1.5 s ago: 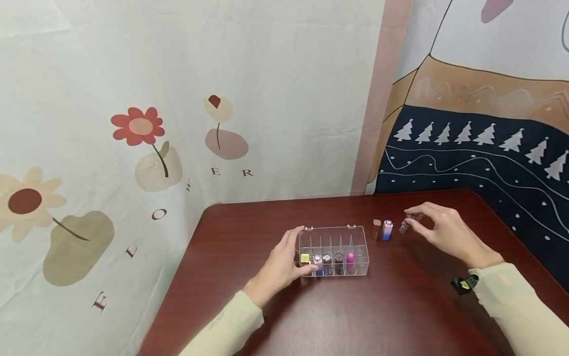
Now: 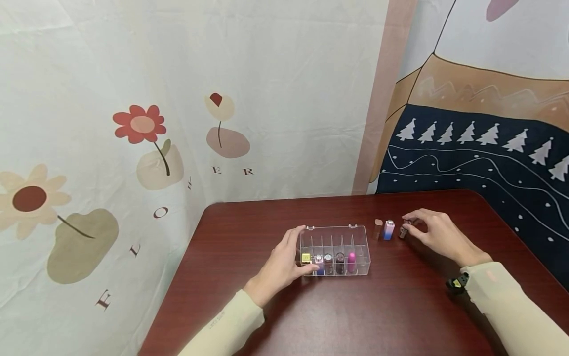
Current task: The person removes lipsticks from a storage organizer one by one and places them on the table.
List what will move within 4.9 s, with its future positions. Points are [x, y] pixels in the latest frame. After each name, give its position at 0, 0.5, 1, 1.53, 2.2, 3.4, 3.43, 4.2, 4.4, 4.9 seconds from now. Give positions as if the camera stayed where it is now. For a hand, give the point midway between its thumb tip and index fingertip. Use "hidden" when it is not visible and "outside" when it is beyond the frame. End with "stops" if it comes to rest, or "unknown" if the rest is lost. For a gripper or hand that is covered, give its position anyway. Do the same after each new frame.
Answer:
right hand: [398, 224] [395, 226] [393, 225] [394, 224] [392, 223] [352, 246] [351, 246] [344, 256] stops

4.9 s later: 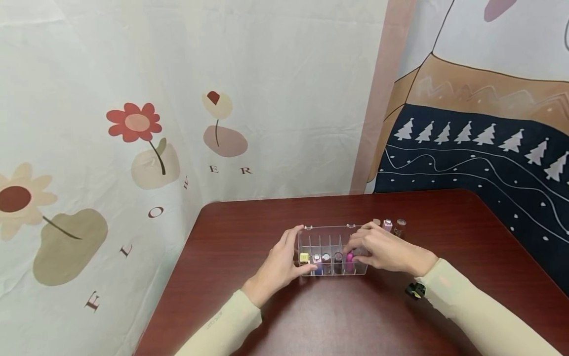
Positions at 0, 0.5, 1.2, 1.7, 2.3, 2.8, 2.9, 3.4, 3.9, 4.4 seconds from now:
hot pink lipstick: [349, 262] [350, 261] [350, 252] [355, 244] [367, 236] [379, 228] [382, 226] [398, 219] [410, 214] [418, 214]
right hand: [342, 259] [341, 260] [343, 250] [351, 243] [362, 237] [374, 226] [380, 225] [397, 217] [411, 214] [417, 211]

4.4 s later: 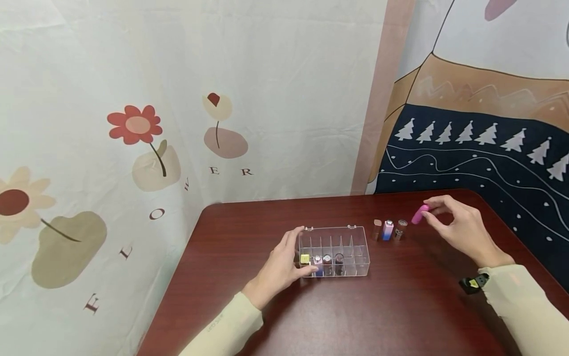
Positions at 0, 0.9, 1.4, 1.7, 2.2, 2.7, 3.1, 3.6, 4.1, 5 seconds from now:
hot pink lipstick: [420, 215] [417, 225] [413, 228] stops
right hand: [419, 211] [412, 221] [407, 224] [407, 225] [407, 222] [391, 224] [362, 239] [332, 255] [329, 259] [331, 260]

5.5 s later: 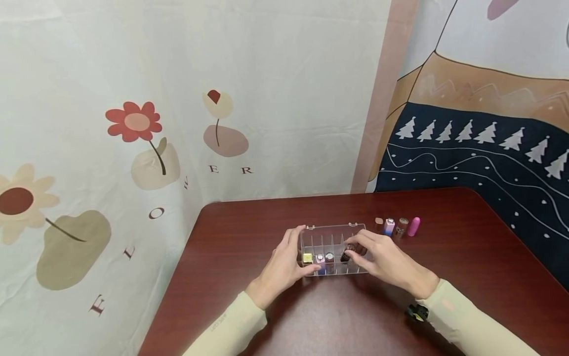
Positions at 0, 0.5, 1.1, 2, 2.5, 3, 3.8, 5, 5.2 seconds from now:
black lipstick: [347, 254] [357, 246] [372, 233] [386, 231] [386, 236] [386, 238] [385, 240] stops
right hand: [340, 251] [351, 240] [367, 228] [380, 226] [380, 231] [379, 234] stops

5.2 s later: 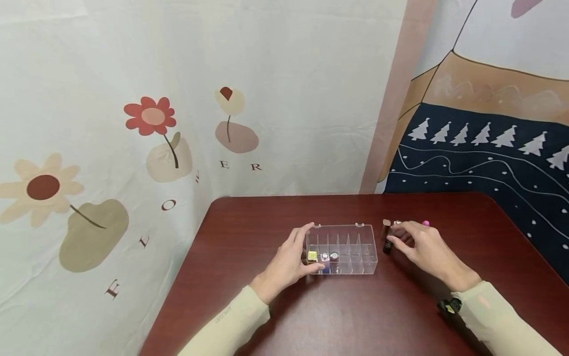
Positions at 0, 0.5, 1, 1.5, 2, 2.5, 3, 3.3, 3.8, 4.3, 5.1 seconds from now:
clear lipstick with silver top: [334, 262] [334, 262] [334, 262] [334, 262] [334, 262] [334, 262] [334, 262] [334, 262] [337, 259] [340, 252] [350, 245]
right hand: [383, 238] [381, 232] [365, 238] [344, 248] [333, 253] [326, 255] [324, 256] [323, 259] [326, 258] [329, 254] [345, 243]

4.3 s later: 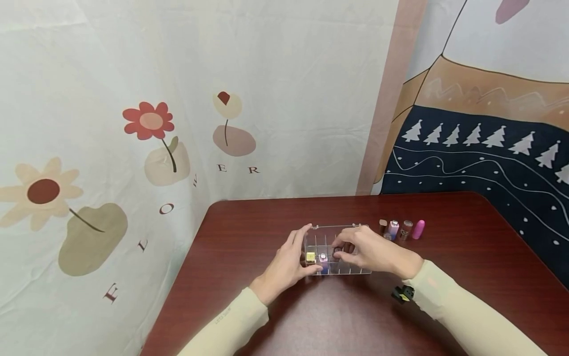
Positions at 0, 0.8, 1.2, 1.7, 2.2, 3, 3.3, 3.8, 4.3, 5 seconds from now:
clear lipstick with silver top: [338, 252] [348, 245] [357, 239] [371, 234] [386, 229] [403, 227] [403, 230] [400, 238] [398, 242] [398, 243]
right hand: [327, 254] [343, 243] [352, 237] [369, 231] [385, 226] [400, 224] [399, 227] [395, 235] stops

